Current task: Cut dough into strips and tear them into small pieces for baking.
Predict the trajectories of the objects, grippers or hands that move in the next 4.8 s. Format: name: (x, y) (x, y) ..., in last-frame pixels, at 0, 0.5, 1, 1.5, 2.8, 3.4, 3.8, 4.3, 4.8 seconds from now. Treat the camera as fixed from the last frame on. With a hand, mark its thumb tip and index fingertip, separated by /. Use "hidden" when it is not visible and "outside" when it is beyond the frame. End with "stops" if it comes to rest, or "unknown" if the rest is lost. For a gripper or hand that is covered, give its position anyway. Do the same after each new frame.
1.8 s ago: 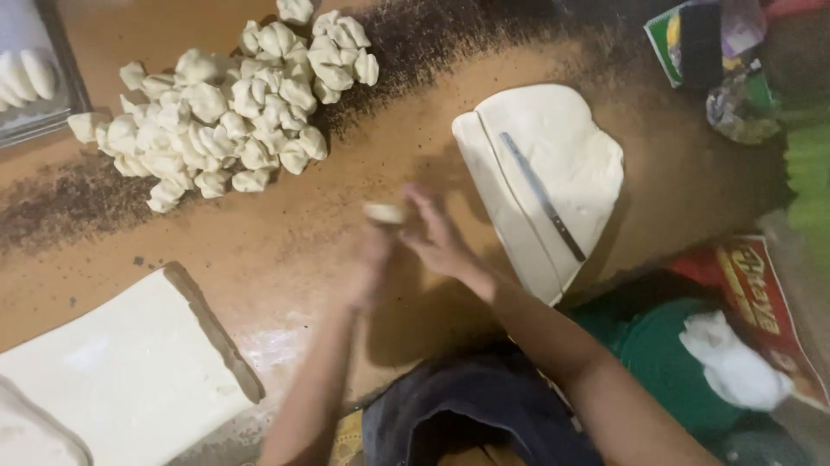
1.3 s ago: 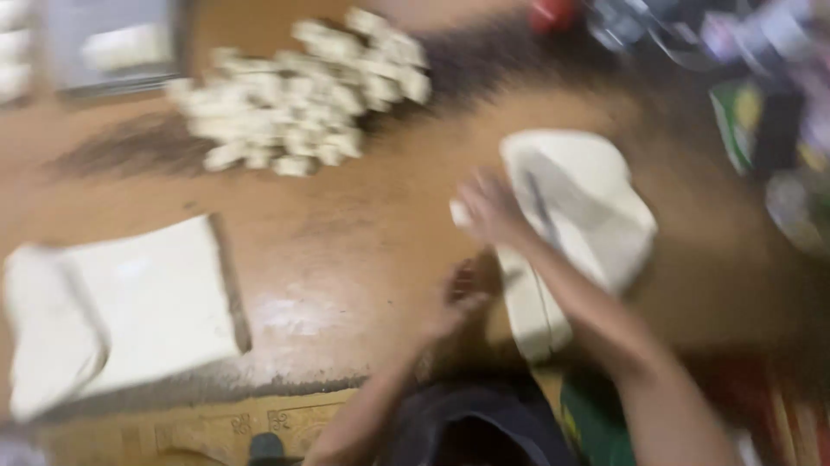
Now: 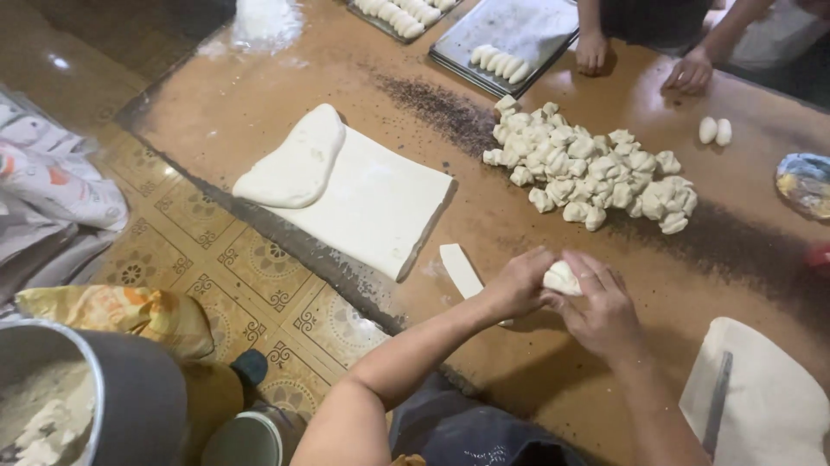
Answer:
long dough strip: (469, 285) (508, 306) (482, 293) (472, 280) (486, 250) (504, 300) (514, 286) (528, 283) (539, 318)
small dough piece: hidden (571, 310) (555, 254) stops
left hand: (566, 299)/(562, 272) (575, 382)/(571, 377) (540, 324)/(542, 324) (542, 291)/(552, 267) (516, 284)/(523, 239) (540, 321)/(533, 318) (519, 301)/(526, 296) (526, 293)/(559, 241) (557, 317)/(552, 304)
right hand: (552, 290)/(566, 256) (554, 319)/(574, 309) (546, 296)/(559, 292) (537, 281)/(544, 265) (517, 267)/(519, 259) (538, 291)/(559, 279) (530, 286)/(543, 265) (529, 290)/(535, 259) (559, 290)/(580, 276)

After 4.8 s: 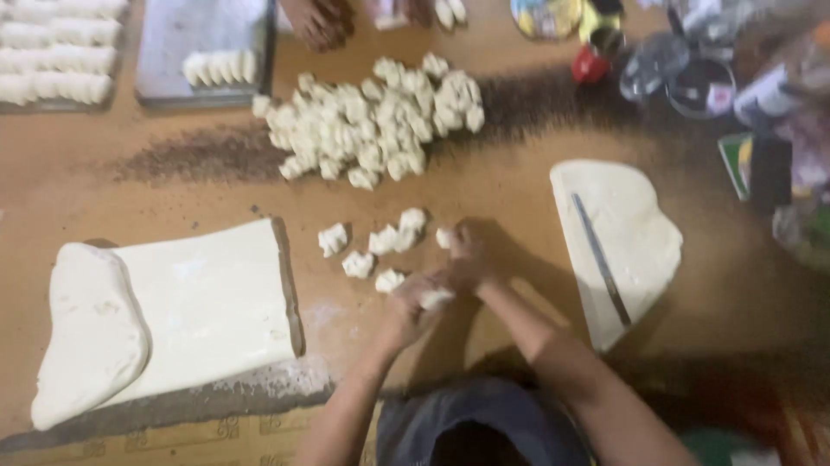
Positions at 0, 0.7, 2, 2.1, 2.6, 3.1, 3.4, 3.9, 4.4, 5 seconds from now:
table knife with dark handle: (600, 259) (600, 259) (600, 259) (600, 259) (600, 259) (601, 231) (630, 232) (609, 194) (666, 291) (676, 325)
long dough strip: (434, 298) (442, 261) hidden hidden hidden hidden hidden hidden hidden hidden
small dough piece: (389, 281) (389, 281) (389, 281) (389, 281) (389, 281) (364, 221) (393, 295) (398, 295) stops
left hand: (443, 298)/(432, 287) (447, 279)/(446, 278) (348, 260)/(325, 221) (361, 263)/(348, 222) (389, 223)/(389, 196) (389, 226)/(376, 226) (401, 289)/(389, 294) (407, 286)/(396, 295) stops
right hand: (434, 254)/(440, 230) (430, 265)/(438, 257) (420, 258)/(435, 209) (405, 266)/(421, 208) (429, 130)/(480, 74) (598, 262)/(607, 260) (622, 271)/(624, 259) (602, 235)/(597, 195) (664, 342)/(663, 302) (679, 372)/(666, 329)

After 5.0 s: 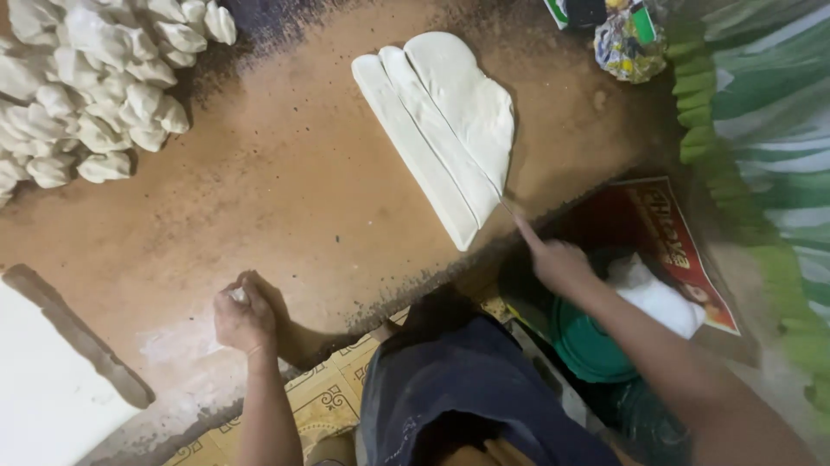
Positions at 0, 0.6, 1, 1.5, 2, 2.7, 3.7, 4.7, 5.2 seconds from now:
table knife with dark handle: (516, 214) (432, 43) (554, 227) (546, 224) (539, 220) hidden (455, 141) stops
long dough strip: (415, 153) (415, 153) (415, 153) (415, 153) (415, 153) (412, 173) (176, 383) (171, 359) (153, 355)
small dough piece: hidden hidden hidden hidden hidden hidden hidden (235, 281) (121, 230)
left hand: (249, 284)/(239, 291) (248, 279)/(241, 290) (244, 276)/(238, 293) (243, 280)/(234, 296) (271, 273)/(249, 274) (379, 240)/(367, 221) (279, 377)/(268, 329) (253, 295)/(231, 267) (215, 322)/(142, 282)
right hand: (537, 252)/(516, 213) (472, 107)/(443, 68) (577, 262)/(565, 231) (494, 121)/(475, 82) (541, 255)/(557, 221) (356, 85)/(355, 73) (155, 433)/(170, 426) (180, 350)/(164, 316) (199, 311)/(178, 287)

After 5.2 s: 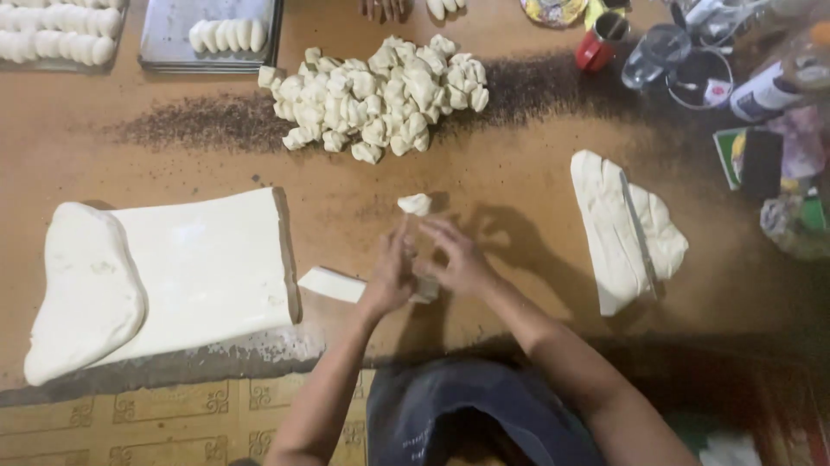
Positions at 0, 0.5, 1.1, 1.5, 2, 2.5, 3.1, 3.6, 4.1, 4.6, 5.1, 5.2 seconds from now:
long dough strip: (350, 289) (369, 301) (354, 293) (343, 301) (353, 295) (338, 285) (377, 260) (386, 258) (411, 293) (406, 257) (390, 259) (408, 283)
small dough piece: hidden (431, 267) (352, 242) stops
left hand: (419, 283)/(410, 228) (435, 281)/(431, 272) (421, 265)/(415, 262) (391, 285)/(375, 229) (417, 294)/(407, 283) (378, 279)/(376, 257) (376, 266)/(363, 249) (388, 273)/(389, 254) (422, 291)/(413, 283) (422, 260)/(415, 244) (416, 285)/(406, 252) (398, 280)/(386, 219)
right hand: (422, 267)/(422, 244) (421, 270)/(426, 256) (397, 264)/(401, 247) (389, 274)/(385, 248) (402, 256)/(408, 234) (344, 273)/(342, 250) (383, 278)/(377, 262) (373, 272)/(370, 242) (413, 252)/(417, 229) (391, 256)/(386, 240) (409, 266)/(405, 222) (397, 266)/(390, 239)

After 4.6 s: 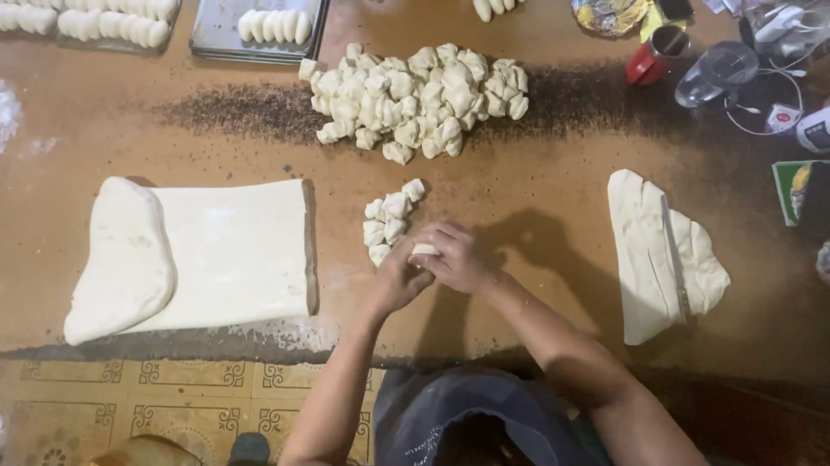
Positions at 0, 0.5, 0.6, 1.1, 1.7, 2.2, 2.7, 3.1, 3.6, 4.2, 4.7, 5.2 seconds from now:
table knife with dark handle: (674, 259) (674, 259) (674, 259) (674, 259) (674, 259) (674, 259) (637, 316) (635, 263) (540, 294) stops
long dough strip: (424, 251) (406, 249) (422, 275) (466, 302) hidden hidden hidden hidden hidden hidden hidden hidden
long dough strip: (629, 256) (629, 256) (629, 256) (629, 256) (629, 256) (629, 256) (616, 246) (618, 259) (667, 249) (413, 273) (376, 279) (358, 279)
small dough piece: (412, 190) (412, 190) (412, 190) (412, 190) (375, 103) hidden hidden hidden hidden hidden hidden hidden
left hand: (439, 257)/(434, 240) (431, 281)/(424, 248) (413, 274)/(406, 212) (461, 305)/(469, 290) (361, 154)/(329, 108) (473, 220)/(464, 209) (646, 166)/(644, 153) (637, 181)/(642, 177) (685, 244)/(703, 225) (313, 291)/(310, 268) (415, 312)/(395, 268) (428, 297)/(395, 253)
right hand: (408, 251)/(403, 234) (426, 261)/(426, 217) (413, 261)/(408, 233) (432, 242)/(443, 222) (369, 145)/(392, 96) (631, 274)/(642, 278) (631, 330)/(649, 312) (624, 330)/(635, 320) (631, 308)/(666, 304) (466, 275)/(469, 254) (421, 221)/(433, 223) (384, 250)/(403, 242)

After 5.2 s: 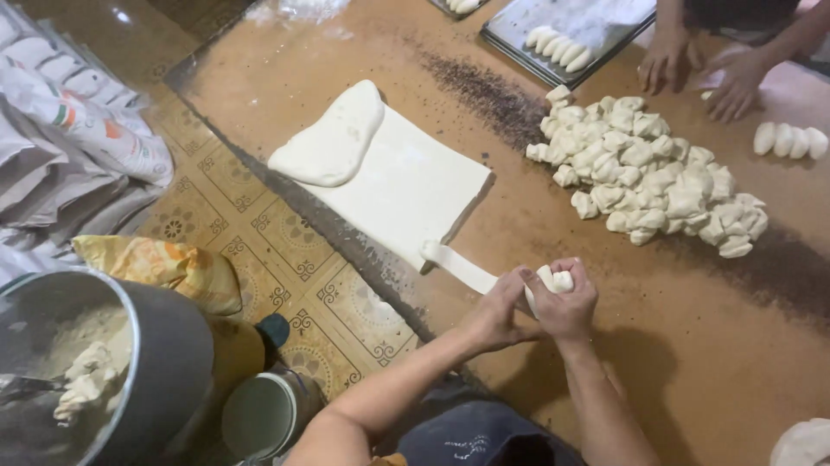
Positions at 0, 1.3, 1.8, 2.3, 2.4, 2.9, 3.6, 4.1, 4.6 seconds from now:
long dough strip: (480, 278) (482, 282) (473, 277) (470, 258) (470, 274) (478, 280) (472, 280) (465, 269) (451, 261)
small dough piece: hidden (569, 303) (570, 292) (600, 233) stops
small dough piece: hidden hidden hidden hidden hidden (566, 295) (542, 228) stops
small dough piece: hidden hidden hidden hidden hidden hidden (563, 301) (562, 228) (562, 228)
left hand: (532, 336)/(533, 280) (541, 315)/(542, 309) (537, 312)/(542, 310) (531, 303)/(550, 263) (534, 306)/(542, 296) (541, 332)/(525, 333) (526, 329)/(522, 331) (526, 295)/(533, 292) (499, 297)/(538, 261)
right hand: (530, 271)/(551, 277) (545, 295)/(558, 293) (542, 288)/(562, 286) (537, 286)/(547, 285) (539, 286)/(554, 272) (550, 291)/(569, 300) (552, 292)/(561, 302) (529, 283)/(542, 268) (501, 287)/(511, 277)

